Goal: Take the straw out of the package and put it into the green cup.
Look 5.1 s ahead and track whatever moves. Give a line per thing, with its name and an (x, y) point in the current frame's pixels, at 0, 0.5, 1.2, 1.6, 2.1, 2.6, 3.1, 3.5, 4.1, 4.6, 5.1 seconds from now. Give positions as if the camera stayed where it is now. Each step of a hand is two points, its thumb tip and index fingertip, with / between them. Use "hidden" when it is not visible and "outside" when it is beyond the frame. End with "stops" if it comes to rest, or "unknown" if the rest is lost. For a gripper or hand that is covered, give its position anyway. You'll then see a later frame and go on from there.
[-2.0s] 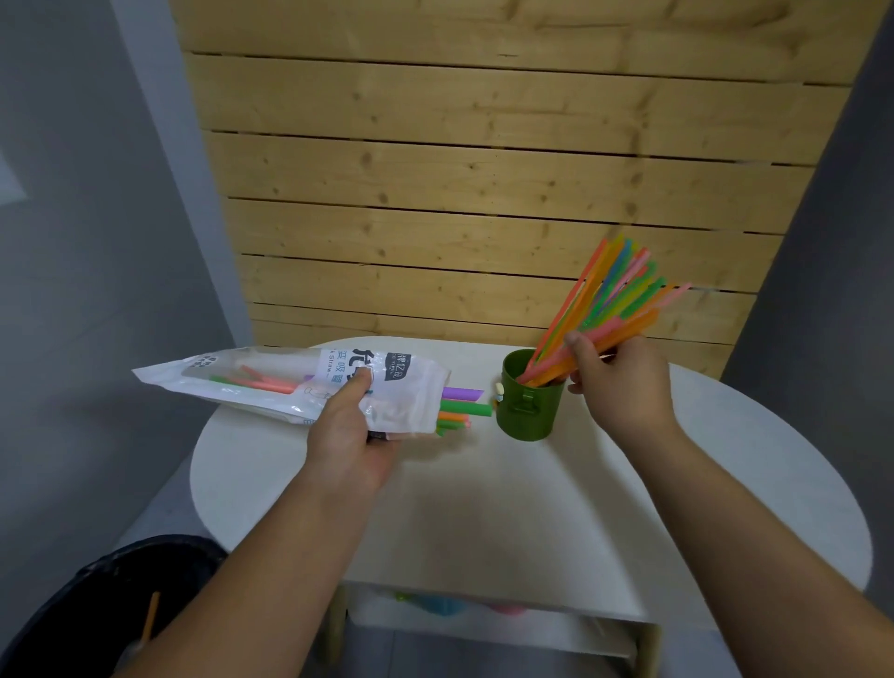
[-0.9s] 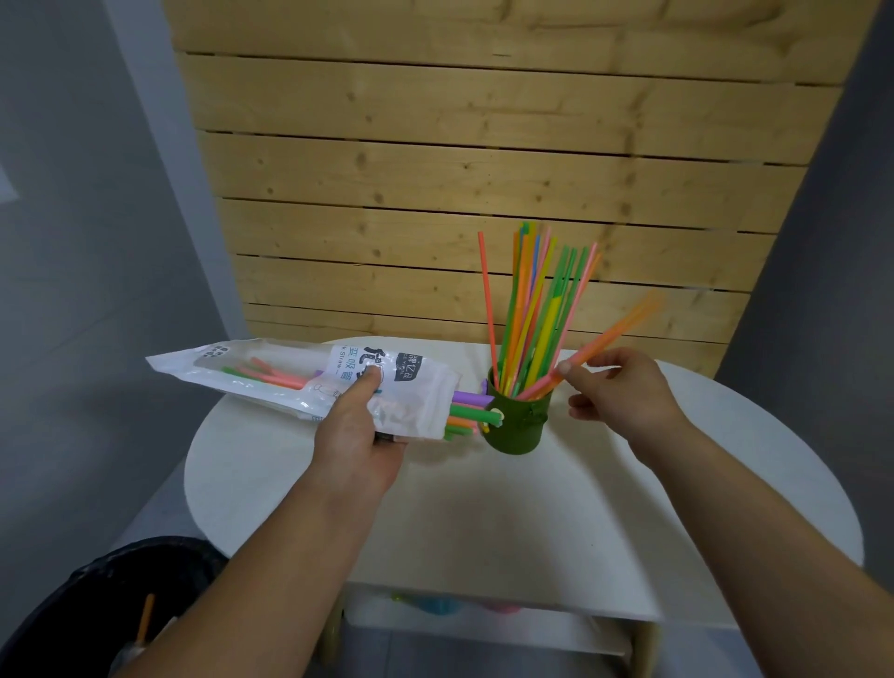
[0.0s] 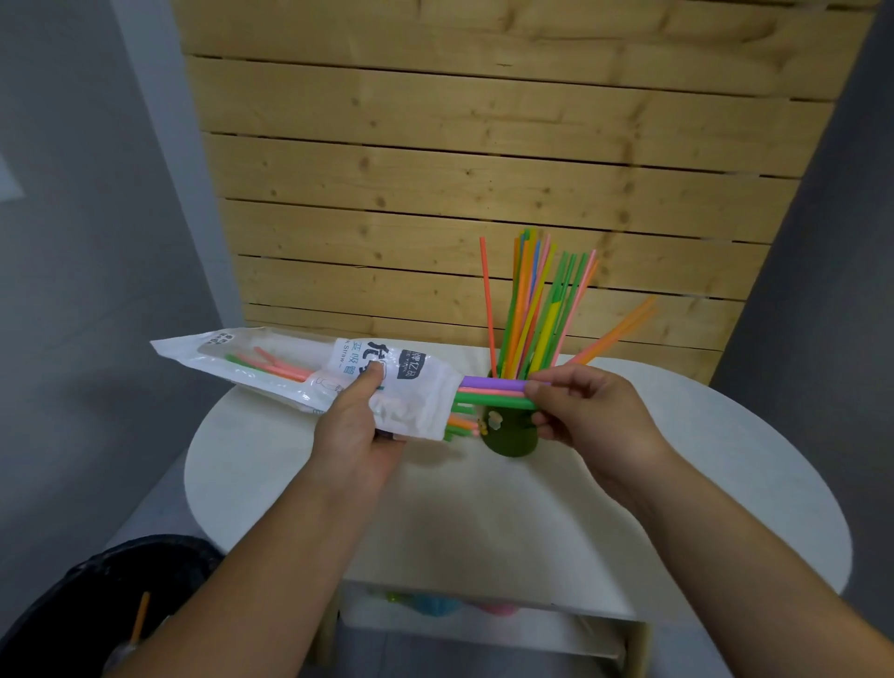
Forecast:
white plastic straw package: (323, 377) (327, 380) (307, 387) (318, 385) (324, 386) (324, 384) (330, 381) (317, 379) (330, 383) (304, 387) (317, 385)
bunch of purple, green and pink straws: (430, 387) (433, 390) (625, 347) (625, 345) (569, 360) stops
bunch of orange, pink and green straws: hidden hidden hidden hidden hidden hidden (368, 398) (406, 388) (430, 385) (567, 361) (648, 336)
left hand: (388, 363)/(394, 359) (392, 365)/(398, 362) (373, 367)/(375, 364) (381, 368)/(379, 366) (388, 370)/(386, 363) (388, 368)/(388, 362) (393, 365)/(397, 359) (384, 361)/(383, 353) (395, 365)/(397, 361) (372, 365)/(373, 362) (387, 363)/(382, 359)
right hand: (527, 387)/(524, 383) (484, 389)/(478, 379) (665, 321)/(649, 338) (644, 306)/(627, 333) (560, 346)/(560, 354) (547, 377)/(580, 406) (472, 416)/(473, 414) (525, 395)/(521, 389) (493, 369)/(471, 363) (628, 327)/(600, 341) (711, 290)/(677, 325)

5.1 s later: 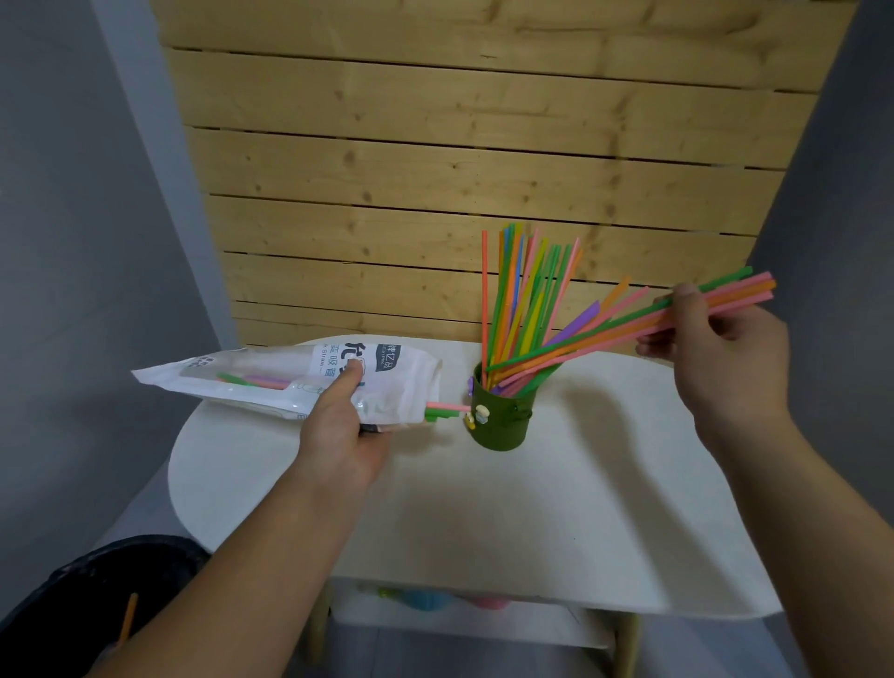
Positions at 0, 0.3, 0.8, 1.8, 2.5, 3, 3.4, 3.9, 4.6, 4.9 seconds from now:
white plastic straw package: (300, 382) (304, 378) (304, 378) (307, 377) (306, 374) (291, 369) (308, 379) (272, 380) (281, 379) (286, 379)
bunch of orange, pink and green straws: (629, 327) (584, 340) (561, 340) (557, 347) (557, 347) (557, 347) (557, 347) (557, 347) hidden hidden
bunch of pink, green and yellow straws: hidden hidden (350, 397) (355, 395) (363, 389) (403, 383) (435, 378) (559, 363) (638, 328) (590, 331)
left hand: (371, 358)/(367, 355) (374, 360)/(371, 354) (375, 360)/(370, 356) (379, 356)/(378, 351) (376, 353)/(376, 346) (358, 347)/(364, 342) (370, 356)/(371, 350) (344, 354)/(344, 350) (354, 357)/(351, 351) (358, 360)/(355, 355)
right hand: (691, 280)/(658, 316) (612, 300)/(594, 326) (567, 311)/(560, 327) (471, 422)/(483, 413) (475, 405)/(470, 405) (454, 414)/(453, 425) (468, 360)/(445, 366) (595, 340)/(560, 351) (660, 295)/(638, 312) (592, 308)/(582, 327)

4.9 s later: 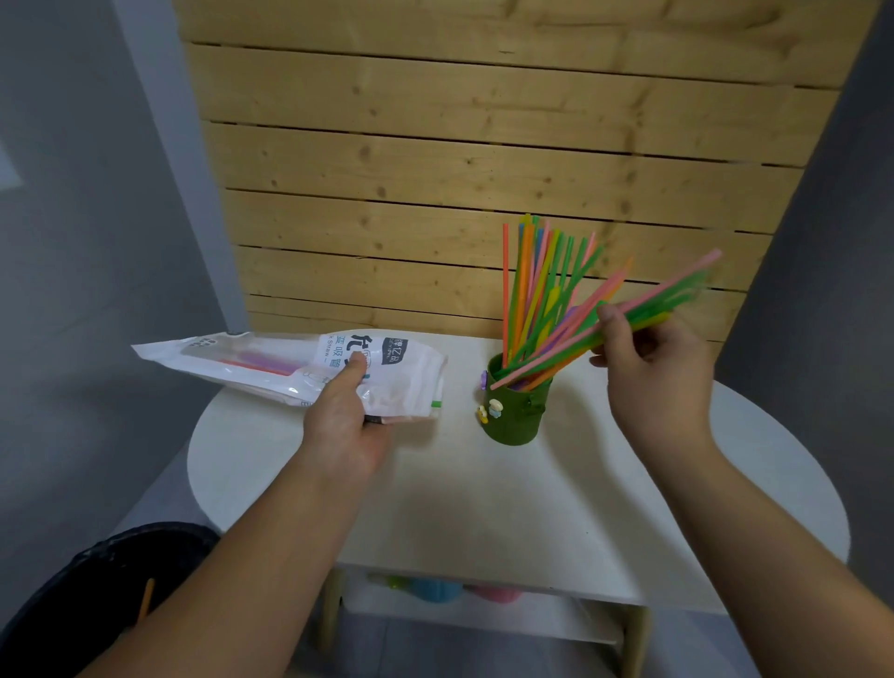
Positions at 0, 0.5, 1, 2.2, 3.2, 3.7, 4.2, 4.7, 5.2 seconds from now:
white plastic straw package: (304, 370) (307, 370) (307, 369) (310, 321) (346, 378) (324, 380) (289, 380) (291, 377) (296, 374)
bunch of pink, green and yellow straws: (609, 326) (588, 339) (574, 342) (574, 343) (574, 343) hidden hidden hidden hidden
bunch of purple, yellow, green and red straws: hidden hidden hidden (375, 370) (462, 379) (548, 359) (617, 336) (658, 321) (637, 318)
left hand: (375, 352)/(371, 348) (377, 351)/(374, 345) (378, 352)/(373, 343) (397, 339)/(382, 319) (405, 361)/(409, 356) (385, 361)/(388, 358) (356, 360)/(364, 358) (358, 358)/(366, 357) (363, 358)/(371, 356)
right hand: (610, 303)/(599, 321) (581, 324)/(575, 343) (543, 346)/(548, 352) (469, 397)/(461, 406) (513, 357)/(503, 369) (593, 338)/(588, 349) (667, 313)/(660, 328) (713, 284)/(705, 303) (655, 291)/(659, 288)

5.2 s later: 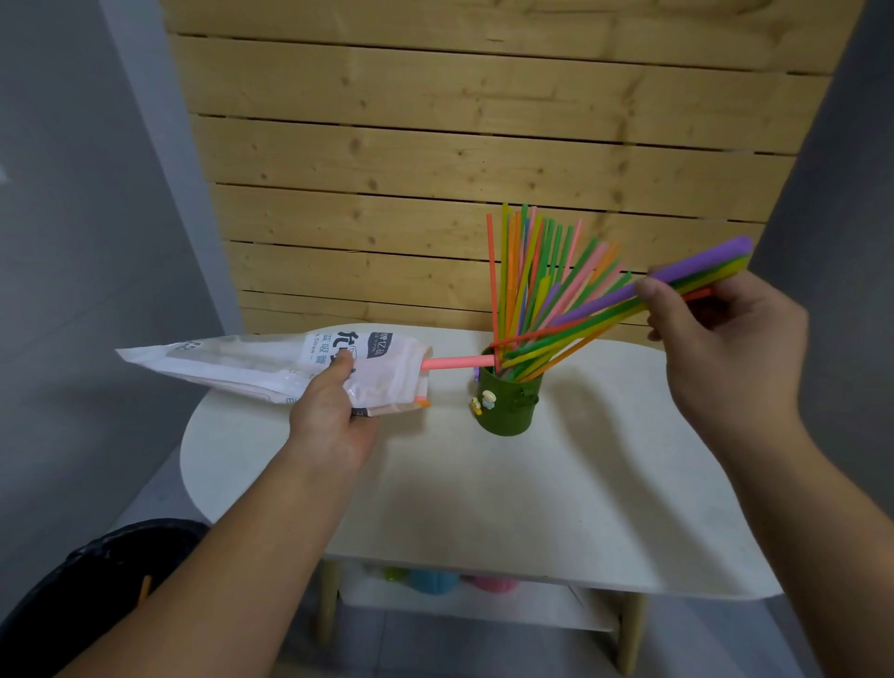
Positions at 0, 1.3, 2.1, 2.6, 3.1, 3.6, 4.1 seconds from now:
white plastic straw package: (288, 368) (293, 365) (285, 365) (284, 364) (289, 363) (299, 345) (327, 276)
bunch of purple, yellow, green and red straws: (626, 305) (571, 333) (562, 327) (561, 333) (573, 340) stops
bunch of thick pink and orange straws: (380, 370) (386, 372) (381, 371) (380, 371) (385, 371) (400, 380) (392, 369)
left hand: (355, 351)/(363, 349) (360, 351)/(368, 349) (353, 348)/(359, 345) (350, 349)/(353, 345) (356, 349)/(361, 344) (374, 337)/(377, 329) (425, 345)/(410, 309)
right hand: (644, 277)/(648, 275) (564, 320)/(567, 315) (529, 317)/(542, 340) (534, 334)/(538, 345) (534, 362)/(558, 339) (520, 344)/(491, 371) (493, 365)/(438, 395)

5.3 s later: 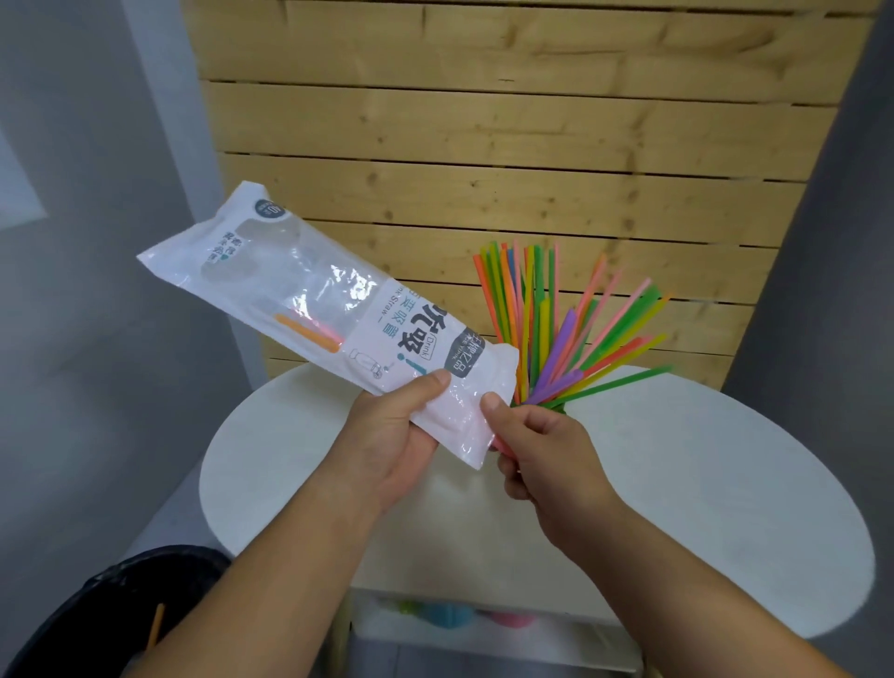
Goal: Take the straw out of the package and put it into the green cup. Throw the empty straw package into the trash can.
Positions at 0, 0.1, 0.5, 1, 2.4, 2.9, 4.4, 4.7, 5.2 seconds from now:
white plastic straw package: (339, 316) (330, 311) (337, 325) (331, 343) (315, 382) (315, 380) (339, 391) (324, 446) (215, 619)
bunch of thick pink and orange straws: (412, 391) (412, 392) (426, 370) (457, 376) (626, 374) (584, 360) (571, 369) stops
left hand: (447, 380)/(445, 342) (445, 374)/(441, 336) (429, 359)/(429, 336) (423, 360)/(422, 341) (403, 378)/(395, 367) (404, 381)/(395, 366) (415, 417)/(411, 387) (382, 459)/(397, 446) (93, 676)/(171, 664)
right hand: (483, 395)/(493, 438) (491, 392)/(488, 429) (524, 396)/(517, 394) (518, 385)/(506, 384) (628, 361)/(625, 370) (568, 350)/(567, 357) (511, 429)/(506, 468) (464, 462)/(450, 498) (345, 567)/(353, 608)

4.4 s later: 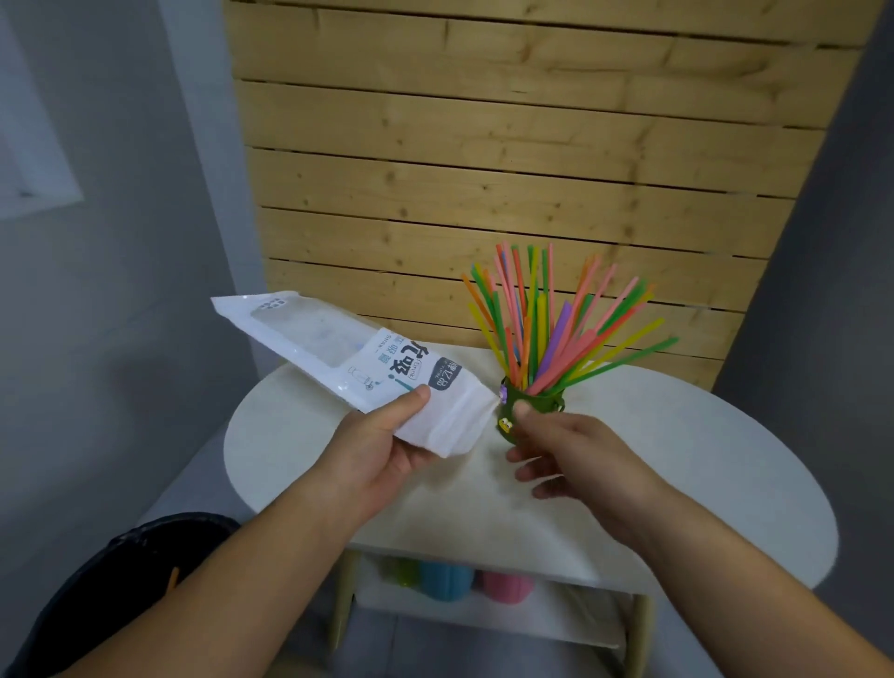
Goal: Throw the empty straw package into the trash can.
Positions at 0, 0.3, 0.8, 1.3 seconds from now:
white plastic straw package: (362, 366) (348, 413) (251, 556) (145, 666)
left hand: (429, 393)/(425, 367) (400, 426)/(412, 418) (143, 599)/(208, 597) outside
right hand: (515, 405)/(508, 442) (472, 432)/(458, 465) (365, 518)/(372, 552) (237, 591)/(244, 642)

